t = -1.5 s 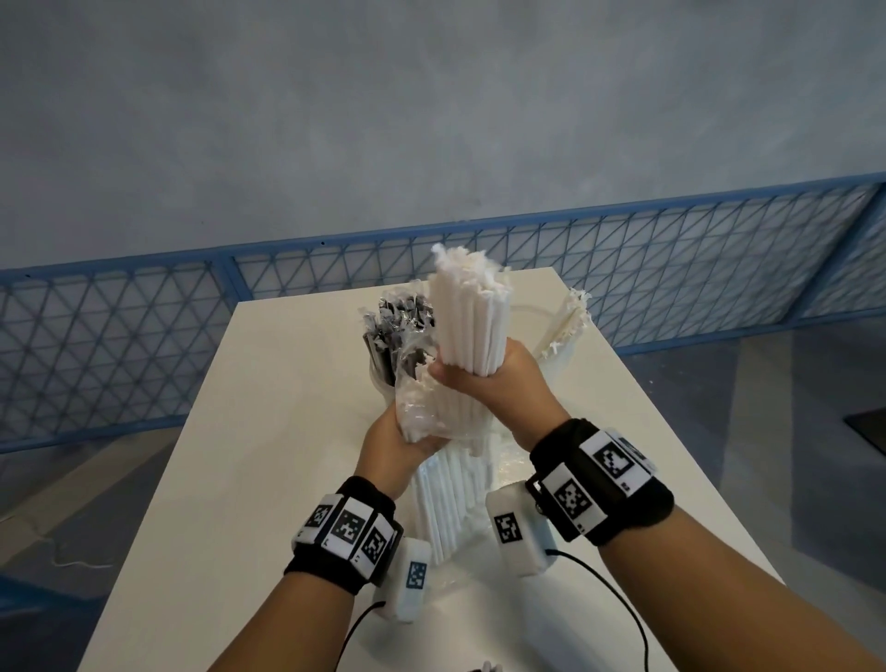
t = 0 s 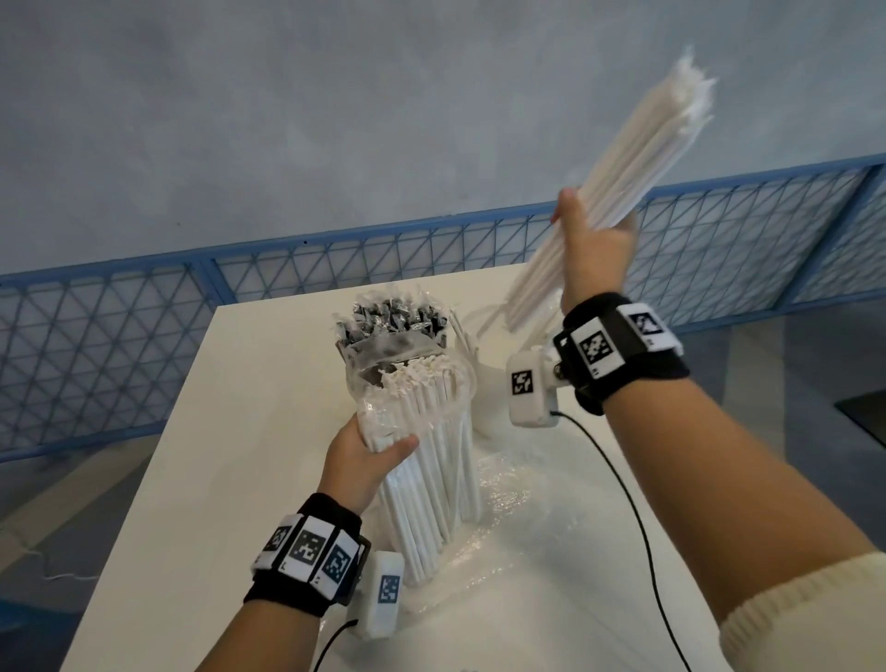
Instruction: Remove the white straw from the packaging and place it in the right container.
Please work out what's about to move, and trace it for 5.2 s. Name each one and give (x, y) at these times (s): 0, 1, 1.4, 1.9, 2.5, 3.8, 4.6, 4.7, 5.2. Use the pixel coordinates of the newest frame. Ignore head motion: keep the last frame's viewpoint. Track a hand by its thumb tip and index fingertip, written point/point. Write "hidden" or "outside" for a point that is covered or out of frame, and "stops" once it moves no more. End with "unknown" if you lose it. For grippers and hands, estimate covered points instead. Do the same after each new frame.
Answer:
bunch of white paper-wrapped straws: (609, 194) (432, 453) (431, 458) (435, 456) (427, 455) (451, 403) (564, 333) (589, 317) (560, 251)
clear plastic straw bag: (422, 450) (428, 460) (429, 463) (434, 468) (425, 470) (426, 467) (419, 466) (420, 465) (425, 460)
left hand: (414, 438)/(403, 409) (431, 442)/(416, 408) (437, 453)/(410, 404) (440, 446)/(417, 399) (439, 441)/(411, 392) (432, 447)/(418, 408) (419, 450)/(406, 415) (419, 448)/(406, 416) (422, 445)/(413, 411)
right hand: (562, 191)/(583, 194) (450, 408)/(459, 356) (462, 421)/(457, 372) (437, 422)/(455, 382) (421, 414)/(434, 396) (417, 408)/(423, 384) (556, 297)/(555, 304) (580, 285)/(576, 291) (524, 242)/(538, 237)

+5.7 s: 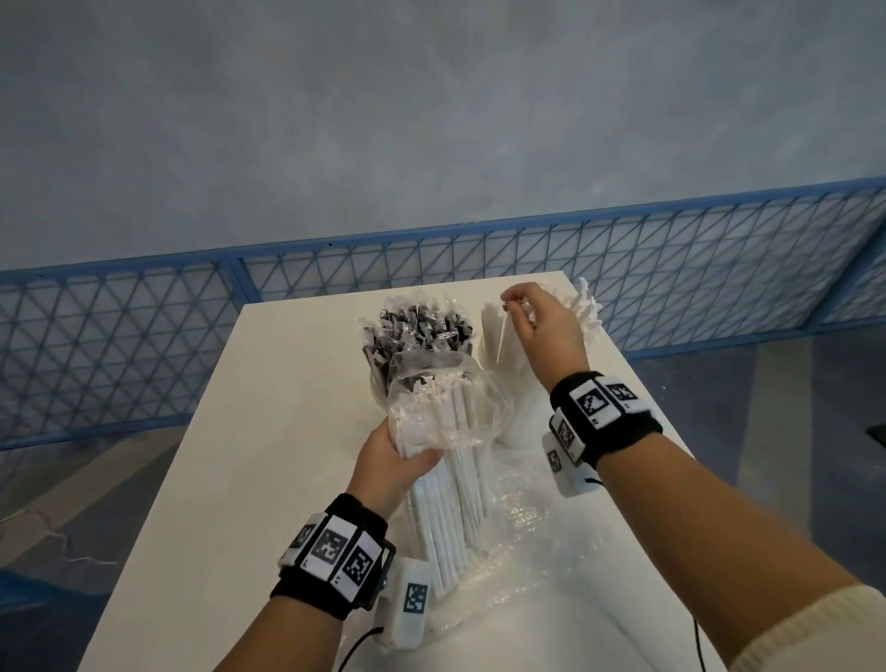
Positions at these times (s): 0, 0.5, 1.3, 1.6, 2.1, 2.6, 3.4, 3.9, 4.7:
bunch of white paper-wrapped straws: (540, 333) (441, 468) (452, 461) (451, 460) (487, 400) (506, 382) (579, 329) (603, 261) (534, 319)
clear plastic straw bag: (446, 464) (441, 475) (452, 482) (449, 481) (436, 475) (430, 478) (423, 471) (431, 465) (436, 458)
left hand: (445, 448)/(435, 411) (447, 448)/(435, 413) (472, 463)/(451, 402) (461, 457)/(448, 407) (445, 453)/(436, 424) (443, 446)/(427, 422) (418, 444)/(411, 425) (428, 444)/(421, 423) (441, 440)/(427, 423)
right hand: (514, 303)/(506, 296) (457, 423)/(462, 387) (436, 440)/(449, 410) (436, 435)/(455, 406) (456, 386)/(455, 371) (459, 400)/(463, 389) (601, 281)/(598, 290) (591, 222)/(609, 222) (520, 317)/(527, 288)

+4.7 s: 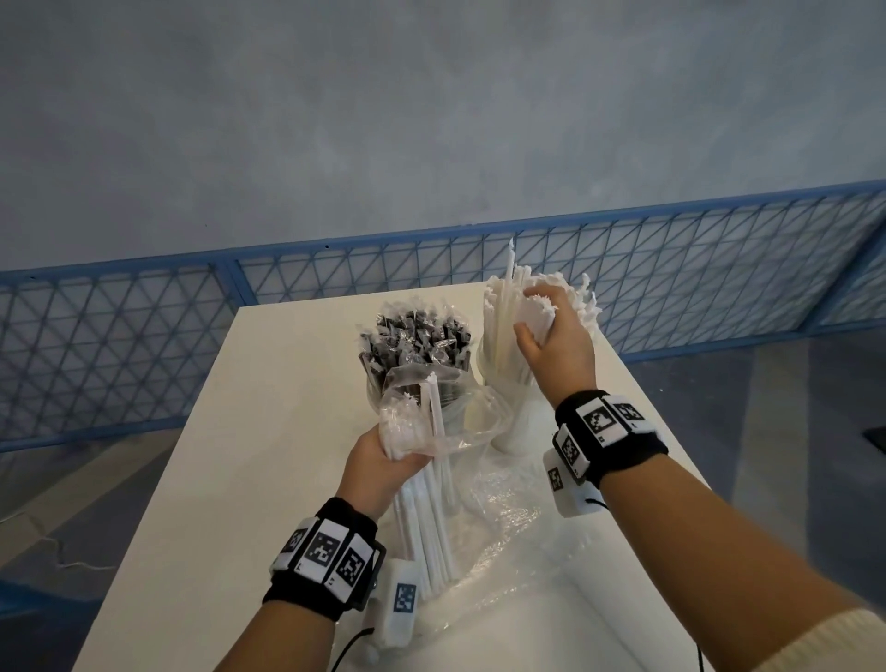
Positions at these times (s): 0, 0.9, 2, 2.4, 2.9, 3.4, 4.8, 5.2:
bunch of white paper-wrapped straws: (533, 326) (432, 475) (450, 457) (449, 459) (457, 460) (459, 459) (595, 295) (645, 240)
clear plastic straw bag: (433, 468) (431, 488) (437, 493) (439, 496) (445, 499) (444, 497) (442, 445) (444, 441)
left hand: (439, 450)/(424, 432) (451, 464)/(438, 422) (413, 420)/(446, 415) (406, 411)/(442, 412) (413, 413)/(446, 423) (407, 402)/(413, 429) (390, 421)/(415, 435) (380, 418)/(403, 438)
right hand: (519, 324)/(526, 295) (430, 450)/(437, 421) (419, 454)/(422, 425) (424, 460)/(422, 434) (428, 465)/(426, 436) (424, 463)/(429, 452) (564, 265)/(576, 262) (609, 217)/(621, 217)

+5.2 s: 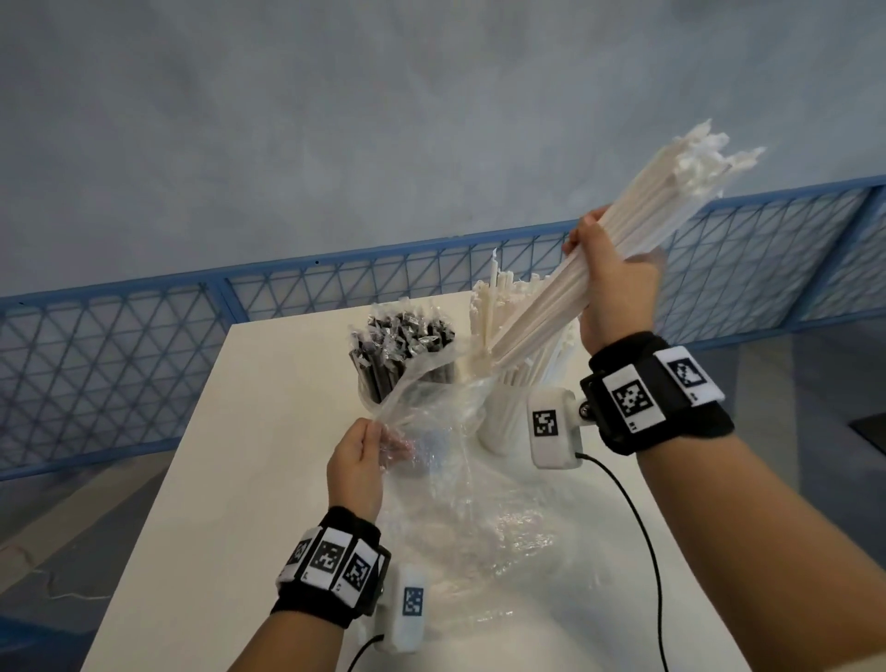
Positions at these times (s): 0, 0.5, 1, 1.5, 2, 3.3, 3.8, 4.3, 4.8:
bunch of white paper-wrapped straws: (616, 242) (520, 301) (513, 323) (522, 332) (522, 332) (522, 332) (522, 332) (522, 332) (527, 319)
clear plastic straw bag: (436, 443) (414, 384) (371, 404) (345, 431) (412, 507) (436, 554) (442, 547) (446, 537) (484, 522)
left hand: (373, 424)/(396, 441) (362, 405)/(387, 412) (329, 427)/(353, 438) (317, 457)/(341, 467) (388, 492)/(325, 456) (341, 471)/(346, 481) (473, 562)/(429, 509) (447, 560)/(413, 502) (541, 376)/(467, 295)
right hand: (579, 222)/(590, 222) (484, 305)/(500, 296) (479, 371)/(519, 327) (471, 492)/(462, 460) (510, 505)/(492, 472) (471, 613)/(470, 541) (474, 601)/(479, 529) (481, 593)/(494, 503) (535, 350)/(592, 309)

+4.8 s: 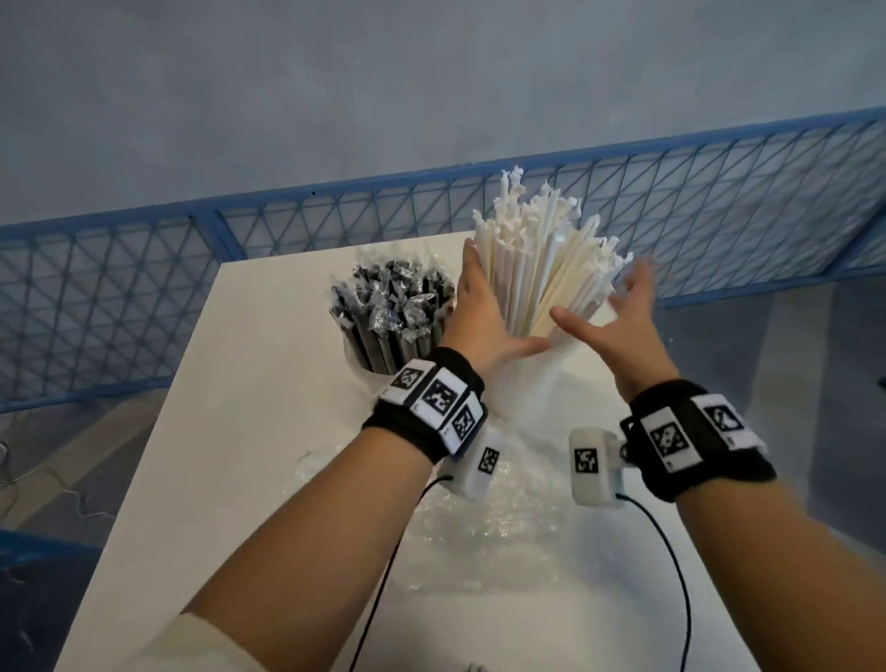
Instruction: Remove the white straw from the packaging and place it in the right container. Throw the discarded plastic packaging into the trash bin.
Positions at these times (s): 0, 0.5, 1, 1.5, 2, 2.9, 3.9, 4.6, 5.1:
bunch of white paper-wrapped straws: (543, 270) (534, 285) (556, 232) (525, 293) (528, 290) (527, 292) (521, 309) stops
clear plastic straw bag: (464, 513) (464, 513) (464, 513) (464, 513) (464, 513) (464, 513) (431, 518) (408, 581) (325, 491)
left hand: (554, 344)/(471, 241) (534, 330)/(504, 269) (553, 250)/(519, 200) (536, 297)/(487, 234) (526, 294)/(492, 254) (531, 296)/(498, 255) (433, 509)/(435, 427) (418, 482)/(425, 439) (230, 452)/(190, 491)
right hand: (550, 312)/(623, 261) (527, 306)/(555, 269) (547, 242)/(575, 209) (513, 299)/(568, 226) (525, 289)/(539, 247) (514, 285)/(538, 246) (474, 533)/(463, 440) (452, 538)/(454, 526) (362, 500)/(379, 495)

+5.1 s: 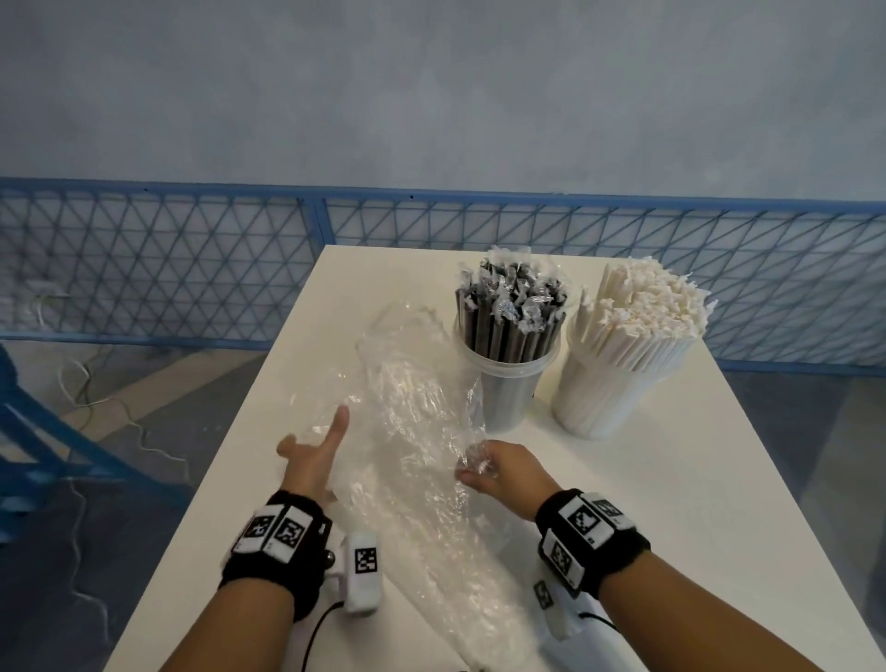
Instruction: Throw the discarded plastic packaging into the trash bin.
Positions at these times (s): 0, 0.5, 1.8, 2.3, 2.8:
clear plastic straw bag: (422, 457) (354, 433) (371, 450) (307, 481) hidden
empty clear plastic bag: (450, 554) (398, 535) (372, 531) hidden hidden
left hand: (347, 404)/(295, 433) (319, 432)/(322, 424) (315, 467)/(332, 436) (271, 467)/(269, 446) unknown
right hand: (454, 473)/(466, 474) (411, 442)/(412, 430) (428, 447)/(407, 439) (389, 412)/(369, 413) unknown

